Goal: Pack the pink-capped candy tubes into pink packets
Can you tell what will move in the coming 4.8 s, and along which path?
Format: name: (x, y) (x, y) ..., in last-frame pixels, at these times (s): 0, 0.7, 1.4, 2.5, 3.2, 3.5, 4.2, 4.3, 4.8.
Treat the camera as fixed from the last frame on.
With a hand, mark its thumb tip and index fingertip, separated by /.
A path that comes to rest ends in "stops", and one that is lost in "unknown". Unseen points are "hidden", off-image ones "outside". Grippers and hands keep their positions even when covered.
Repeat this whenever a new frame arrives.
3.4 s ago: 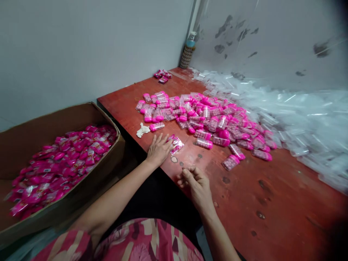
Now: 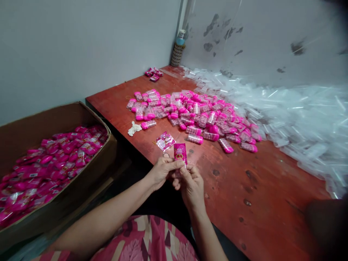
pink packet: hidden hidden (177, 146) (174, 155) (176, 153) (179, 152) (175, 151) (177, 153) hidden
pink-capped candy tube: (226, 146) (226, 146) (226, 146) (228, 154) (181, 166) (180, 166) (177, 163) (177, 164) hidden
left hand: (183, 162)/(180, 171) (114, 138)/(127, 130) (171, 152)/(175, 146) (174, 150)/(174, 153) (176, 149)/(173, 153) (181, 153)/(180, 156) (179, 158)/(180, 161) (180, 162)/(181, 164) (149, 139)/(148, 131)
right hand: (182, 167)/(181, 169) (180, 162)/(181, 162) (180, 149)/(184, 145) (229, 157)/(227, 153) (180, 171)/(179, 171) (179, 170)/(177, 170) (182, 172)/(184, 164) (180, 171)/(182, 165) (180, 164)/(180, 165)

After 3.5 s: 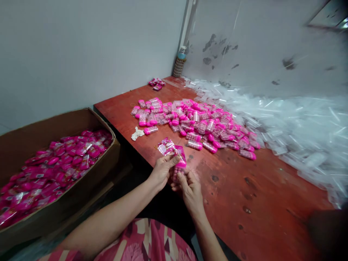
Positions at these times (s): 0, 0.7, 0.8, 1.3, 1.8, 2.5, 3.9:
pink packet: hidden hidden hidden hidden hidden (177, 149) (167, 158)
left hand: (181, 157)/(179, 160) (179, 162)/(180, 165) (180, 165)/(180, 168) (151, 143)/(151, 136) (168, 150)/(170, 149) (172, 154)/(175, 148) (167, 156)/(166, 158)
right hand: (179, 173)/(177, 174) (181, 175)/(183, 168) (180, 174)/(182, 169) (180, 168)/(180, 169) (182, 160)/(181, 163) (181, 150)/(184, 147) (212, 158)/(215, 155)

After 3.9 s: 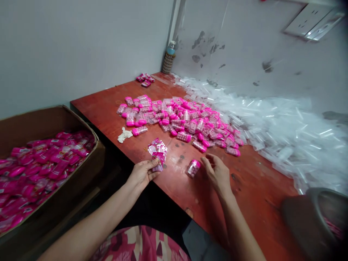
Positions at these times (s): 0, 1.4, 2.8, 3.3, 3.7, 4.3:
pink packet: (158, 162) (167, 156) (162, 156) (164, 157) (164, 163) (143, 161)
pink-capped candy tube: (193, 168) (172, 169) (165, 170) (167, 171) (167, 172) (148, 166)
left hand: (158, 160)/(157, 162) (171, 161)/(169, 169) (163, 160)/(164, 169) (164, 162)/(165, 170) (165, 165)/(166, 173) (147, 166)/(150, 168)
right hand: (203, 159)/(205, 155) (170, 174)/(169, 176) (170, 177)/(166, 175) (170, 179)/(170, 175) (170, 180)/(169, 178) (160, 176)/(164, 173)

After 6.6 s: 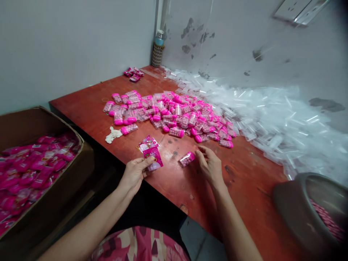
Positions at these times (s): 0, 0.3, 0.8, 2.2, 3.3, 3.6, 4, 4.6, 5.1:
pink packet: (153, 159) (153, 167) (153, 160) (152, 169) (158, 161) (160, 158) (162, 161) (139, 161) hidden
pink-capped candy tube: (186, 159) (186, 156) (176, 156) (168, 161) (163, 177) (163, 175) (163, 173) (144, 170) hidden
left hand: (154, 158)/(153, 161) (154, 157)/(154, 163) (155, 157)/(155, 162) (139, 178)/(146, 175) (158, 160)/(158, 164) (162, 166)/(162, 166) (166, 172)/(166, 174) (142, 170)/(145, 172) (149, 152)/(151, 144)
right hand: (196, 152)/(196, 147) (182, 159)/(189, 157) (176, 162)/(172, 165) (157, 167)/(162, 167) (160, 184)/(157, 186) (160, 182)/(158, 185) (160, 182)/(159, 187) (159, 177)/(161, 175) (161, 171)/(160, 176)

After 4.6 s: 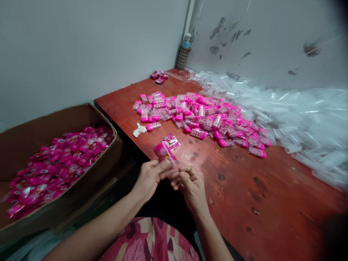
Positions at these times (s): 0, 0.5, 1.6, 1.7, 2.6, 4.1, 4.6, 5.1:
pink packet: hidden hidden (166, 151) (172, 151) (163, 151) (173, 151) (175, 152) (181, 150)
pink-capped candy tube: (257, 152) (257, 152) (257, 152) (257, 152) (257, 152) (184, 169) (180, 166) (181, 166)
left hand: (167, 161)/(168, 164) (170, 148)/(172, 141) (167, 152)/(166, 152) (170, 151)/(169, 152) (163, 152)/(162, 151) (171, 148)/(171, 150) (172, 148)/(174, 153) (182, 154)/(180, 161)
right hand: (181, 172)/(182, 171) (182, 167)/(181, 172) (177, 142)/(182, 135) (181, 140)/(183, 135) (176, 149)/(181, 144) (183, 174)/(183, 173) (179, 171)/(178, 172) (179, 170)/(180, 171)

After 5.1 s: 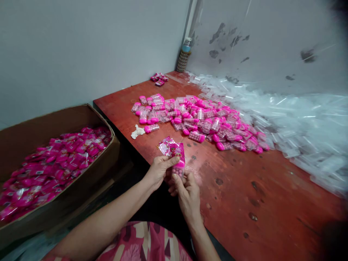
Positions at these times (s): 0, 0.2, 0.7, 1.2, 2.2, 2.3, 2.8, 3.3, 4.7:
pink packet: (178, 154) (178, 155) (177, 155) (172, 157) hidden hidden hidden hidden hidden
pink packet: hidden hidden hidden hidden (176, 159) (178, 157) (179, 164) (165, 154) (175, 154)
pink-capped candy tube: (197, 137) (197, 137) (197, 137) (197, 137) (197, 137) (197, 137) (197, 137) hidden (180, 165)
left hand: (180, 158)/(178, 164) (180, 161)/(178, 169) (179, 164)/(179, 168) (174, 165)/(175, 169) (173, 162)/(176, 157) (175, 164)/(179, 159) (180, 162)/(181, 165) (164, 150)/(164, 154) (178, 162)/(178, 167)
right hand: (176, 174)/(178, 174) (178, 174)/(177, 176) (176, 175)/(178, 177) (177, 176)/(175, 173) (186, 162)/(186, 161) (185, 158)/(187, 155) (188, 149)/(187, 149) (198, 147)/(202, 144) (178, 171)/(179, 168)

